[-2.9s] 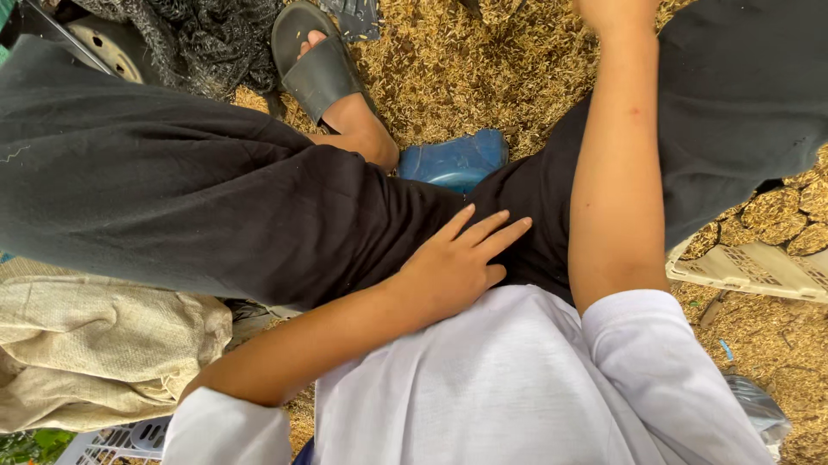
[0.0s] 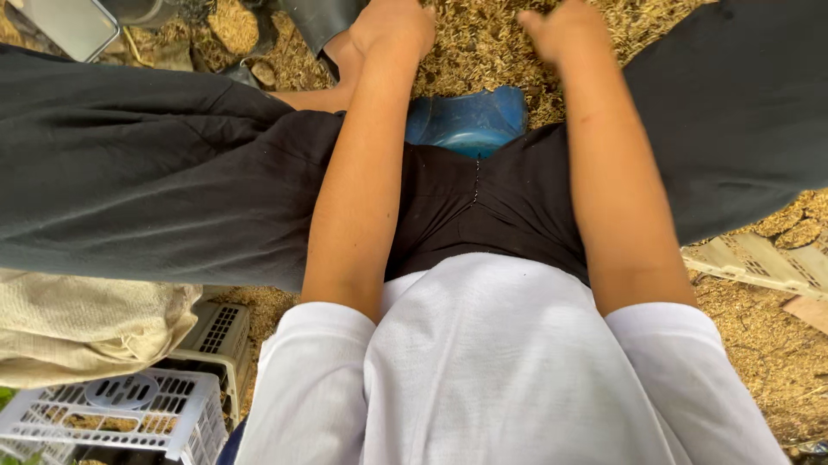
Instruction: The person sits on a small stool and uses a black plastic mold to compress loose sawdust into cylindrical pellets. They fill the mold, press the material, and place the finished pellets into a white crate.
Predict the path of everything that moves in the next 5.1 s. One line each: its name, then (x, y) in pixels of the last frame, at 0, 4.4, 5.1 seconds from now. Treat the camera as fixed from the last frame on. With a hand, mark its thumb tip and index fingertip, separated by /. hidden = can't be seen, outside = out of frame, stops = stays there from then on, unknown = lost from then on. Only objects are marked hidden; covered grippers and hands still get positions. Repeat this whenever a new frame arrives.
left hand: (427, 5)/(408, 16) outside (473, 16)/outside
right hand: (523, 16)/(565, 11) outside outside

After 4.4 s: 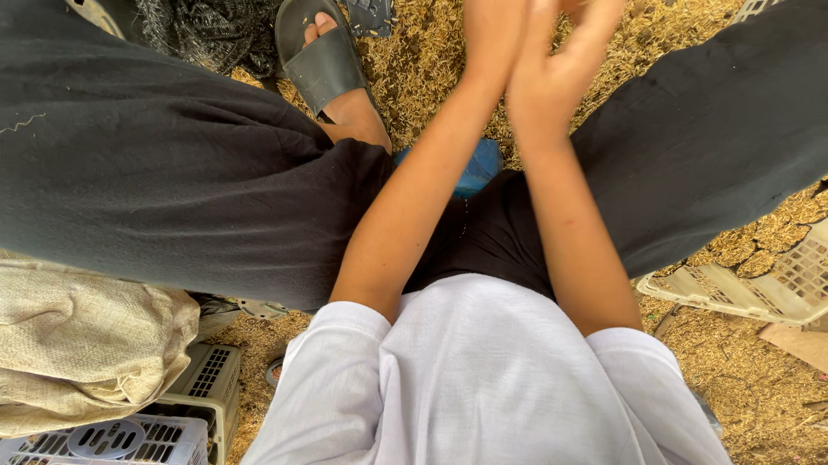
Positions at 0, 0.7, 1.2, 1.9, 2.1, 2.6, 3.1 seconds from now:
small black plastic mold: hidden outside outside outside (467, 5) (490, 0) (490, 0)
handful of sawdust: hidden hidden (484, 61) (523, 12) (503, 17) hidden hidden
left hand: outside (458, 81)/(445, 1) (473, 80)/(469, 70) outside (469, 2)/outside outside outside
right hand: (549, 2)/outside (540, 51)/(563, 37) (485, 66)/(488, 66) (532, 21)/(536, 4) (526, 28)/(530, 9) outside outside

